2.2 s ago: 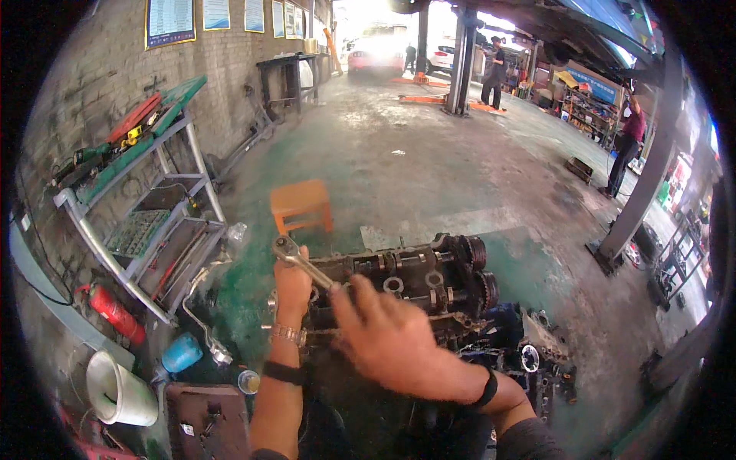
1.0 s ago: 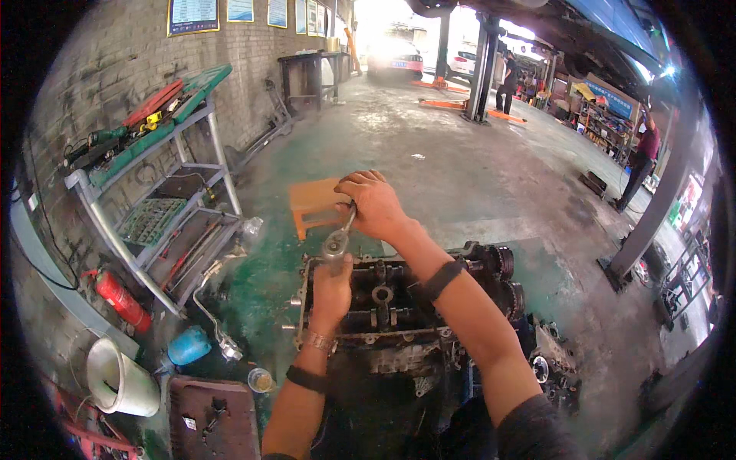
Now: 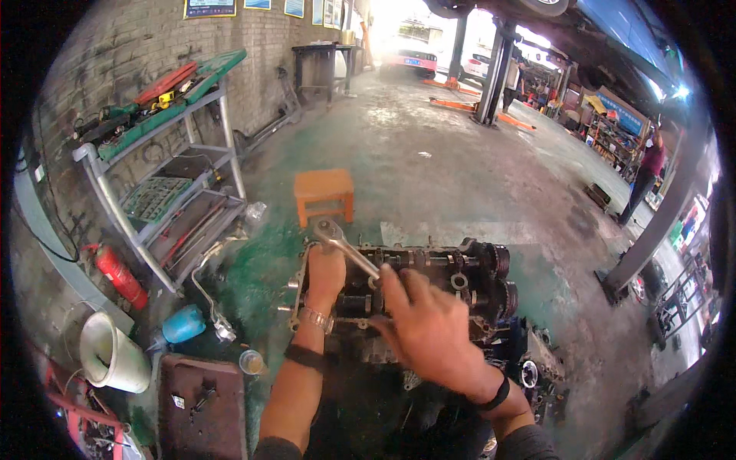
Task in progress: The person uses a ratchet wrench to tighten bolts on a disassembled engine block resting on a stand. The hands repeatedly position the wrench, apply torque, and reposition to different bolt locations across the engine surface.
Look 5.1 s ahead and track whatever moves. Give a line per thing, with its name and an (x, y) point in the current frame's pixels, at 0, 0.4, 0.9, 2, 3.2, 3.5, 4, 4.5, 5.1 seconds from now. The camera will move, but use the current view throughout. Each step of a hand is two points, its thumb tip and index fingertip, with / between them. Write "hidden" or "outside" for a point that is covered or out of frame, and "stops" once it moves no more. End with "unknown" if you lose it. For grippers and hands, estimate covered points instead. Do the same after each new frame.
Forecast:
ratchet wrench with socket extension: (357, 256) (358, 252) (353, 212) (365, 242) (344, 213) (349, 214) (359, 217) (362, 231) (356, 238)
right hand: (382, 317)/(391, 266) (408, 300)/(396, 259) (367, 195)/(361, 177) (403, 282)/(413, 246) (333, 192)/(340, 182) (349, 193)/(364, 192) (378, 204)/(395, 206) (399, 243)/(416, 231) (399, 265)/(411, 246)

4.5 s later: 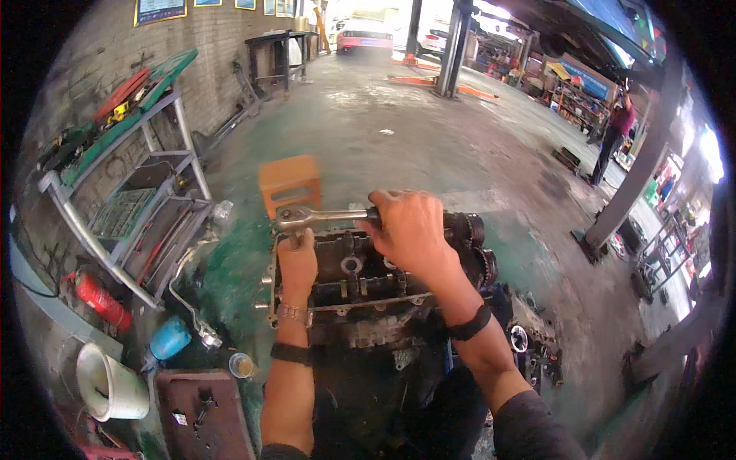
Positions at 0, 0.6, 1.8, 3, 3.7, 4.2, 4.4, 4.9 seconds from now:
ratchet wrench with socket extension: (328, 215) (322, 224) (285, 198) (318, 194) (330, 212) (336, 218) (341, 214) (304, 197)
left hand: (307, 229)/(309, 249) (300, 228)/(299, 236) (296, 224)/(299, 251) (302, 225)/(305, 242) (304, 216)/(304, 233) (302, 224)/(299, 238) (309, 223)/(313, 237) (305, 224)/(307, 246)
right hand: (366, 223)/(382, 208) (369, 246)/(379, 225) (296, 185)/(303, 173) (356, 192)/(373, 188) (384, 237)/(397, 218) (385, 243)/(398, 227) (388, 231)/(397, 215) (325, 184)/(316, 166)

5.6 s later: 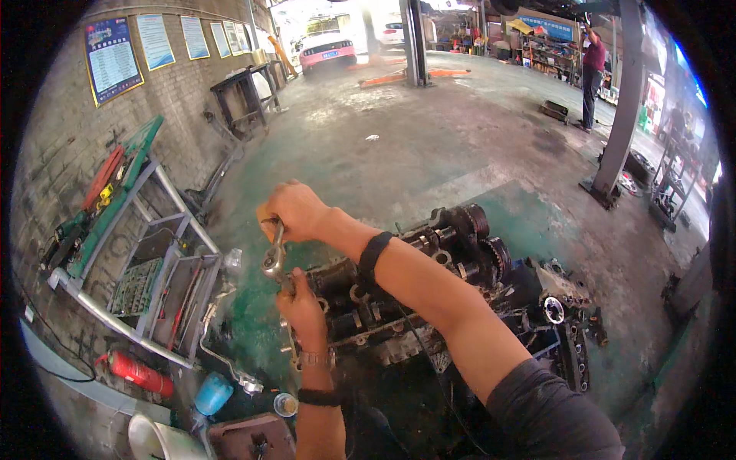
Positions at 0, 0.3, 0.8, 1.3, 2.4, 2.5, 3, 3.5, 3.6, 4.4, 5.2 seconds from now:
left hand: (295, 267)/(304, 293) (293, 266)/(304, 289) (293, 266)/(304, 286) (292, 267)/(302, 285) (295, 264)/(304, 285) (293, 264)/(303, 285) (293, 264)/(305, 283) (292, 264)/(305, 284) (293, 263)/(306, 284) (290, 261)/(302, 270) (295, 258)/(305, 288)
right hand: (273, 232)/(280, 221) (275, 234)/(283, 224) (289, 223)/(296, 217) (305, 238)/(302, 215) (306, 222)/(313, 212) (306, 221)/(313, 211) (309, 221)/(316, 210) (314, 228)/(323, 211) (315, 228)/(324, 211) (323, 232)/(328, 212) (251, 240)/(258, 225)

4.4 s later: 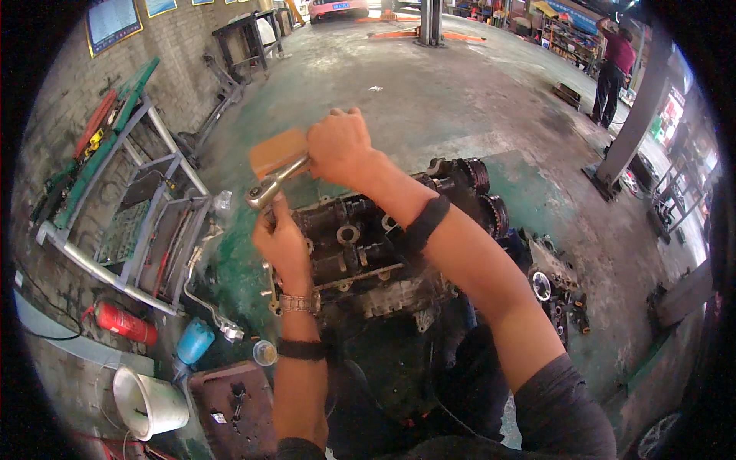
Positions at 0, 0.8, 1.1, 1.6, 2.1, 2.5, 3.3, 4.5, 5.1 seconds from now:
ratchet wrench with socket extension: (279, 179) (262, 186) (259, 184) (258, 180) (260, 181) (261, 182) (263, 182) (265, 181) (266, 177)
left hand: (277, 196)/(290, 208) (282, 193)/(290, 227) (277, 195)/(288, 228) (274, 192)/(288, 228) (271, 193)/(283, 224) (272, 193)/(282, 222) (274, 193)/(285, 224) (273, 196)/(284, 220) (279, 193)/(289, 217)
right hand: (315, 169)/(323, 149) (239, 175)/(247, 159) (251, 168)/(264, 157) (258, 163)/(265, 158) (271, 161)/(272, 155) (273, 158)/(278, 149) (279, 154)/(288, 147) (287, 156)/(297, 147) (296, 150)/(299, 141)

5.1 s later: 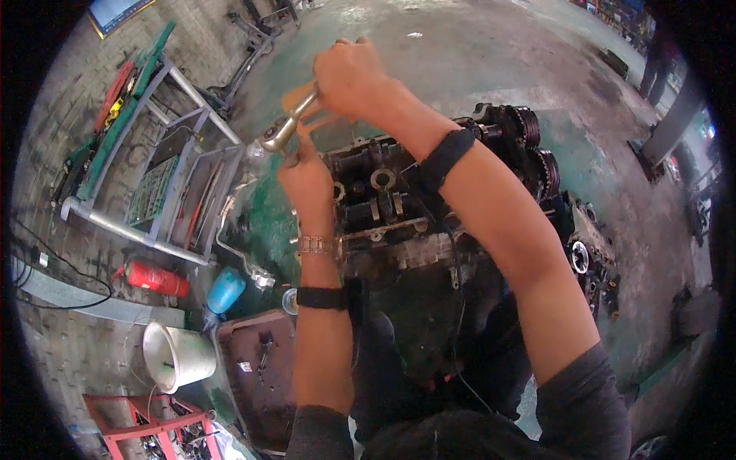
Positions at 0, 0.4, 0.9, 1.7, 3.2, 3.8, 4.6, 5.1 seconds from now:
ratchet wrench with socket extension: (292, 118) (303, 116) (325, 108) (318, 108) (327, 110) (322, 104) (271, 125) (277, 117)
left hand: (306, 135)/(318, 160) (306, 133)/(319, 165) (323, 138)/(331, 165) (323, 133)/(333, 164) (320, 137)/(331, 158) (319, 136)/(329, 168) (307, 143)/(312, 174) (308, 142)/(312, 169)
right hand: (325, 90)/(328, 80) (334, 96)/(339, 81) (333, 90)/(338, 82) (310, 96)/(321, 85) (357, 89)/(368, 85) (357, 84)/(357, 74) (268, 104)/(277, 93) (294, 93)/(296, 84)

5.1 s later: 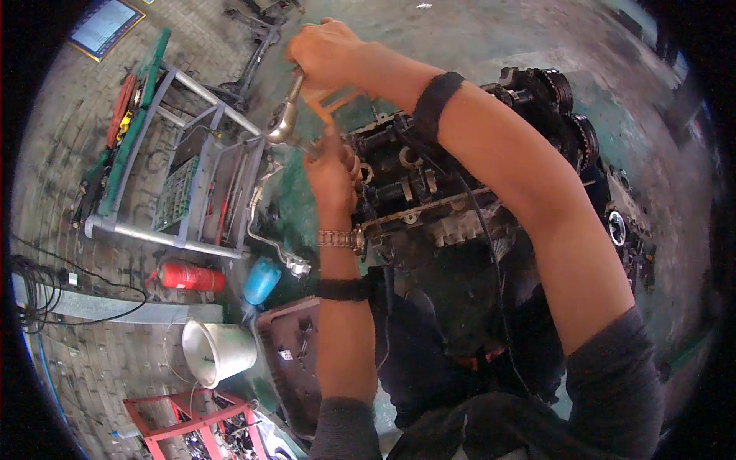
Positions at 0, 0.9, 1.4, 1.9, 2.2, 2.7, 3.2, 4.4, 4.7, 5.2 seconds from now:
ratchet wrench with socket extension: (290, 103) (318, 96) (354, 89) (359, 84) (355, 79) (328, 90) (330, 90) (275, 114) stops
left hand: (327, 124)/(334, 153) (342, 123)/(346, 149) (350, 123)/(353, 140) (339, 114)/(349, 136) (338, 111)/(357, 141) (356, 119)/(363, 140) (352, 121)/(362, 146) (302, 125)/(315, 155) (300, 119)/(313, 153) (298, 124)/(315, 146)
right hand: (304, 76)/(304, 66) (361, 66)/(378, 49) (392, 70)/(413, 51) (403, 66)/(412, 54) (381, 57)/(381, 47) (294, 80)/(293, 68) (299, 74)/(309, 64) (300, 84)/(302, 67) stops

